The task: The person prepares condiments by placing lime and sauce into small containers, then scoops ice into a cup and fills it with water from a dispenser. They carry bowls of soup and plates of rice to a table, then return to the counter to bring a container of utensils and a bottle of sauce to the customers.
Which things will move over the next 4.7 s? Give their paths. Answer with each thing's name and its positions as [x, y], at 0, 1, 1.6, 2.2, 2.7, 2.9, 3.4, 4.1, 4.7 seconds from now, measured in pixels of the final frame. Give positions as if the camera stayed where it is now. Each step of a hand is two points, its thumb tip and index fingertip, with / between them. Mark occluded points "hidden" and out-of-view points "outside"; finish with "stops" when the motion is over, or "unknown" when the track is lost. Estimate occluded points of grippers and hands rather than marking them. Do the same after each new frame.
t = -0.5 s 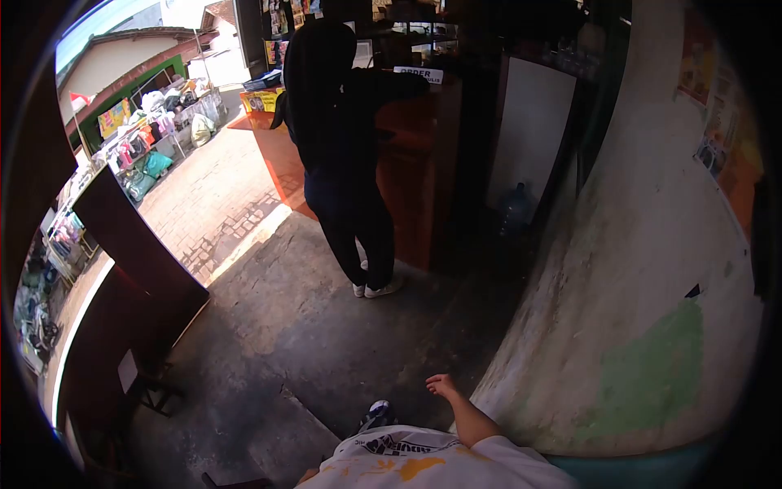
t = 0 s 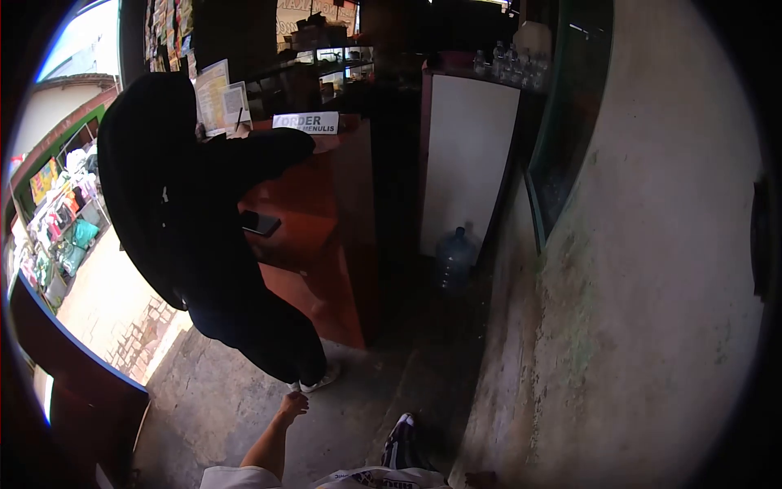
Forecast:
bowl of soup on purple saucer: hidden hidden hidden [470, 117] [470, 117] [470, 117] [470, 116] [455, 115] [446, 119]
plate of rice with blue condiment dish: hidden hidden hidden [470, 125] [470, 125] [470, 125] [470, 125] [463, 125] [452, 125]
left hand: [303, 399]/[306, 401] [408, 208]/[408, 213] [353, 197]/[351, 201] [367, 123]/[368, 125] [426, 110]/[426, 112] [449, 112]/[449, 115] [462, 117]/[464, 117] [447, 116]/[449, 115] [440, 120]/[441, 120]
right hand: [466, 468]/[468, 473] [471, 258]/[471, 261] [376, 167]/[374, 169] [408, 149]/[406, 151] [431, 123]/[430, 124] [445, 122]/[445, 123] [462, 123]/[465, 126] [455, 123]/[458, 126] [444, 124]/[446, 126]

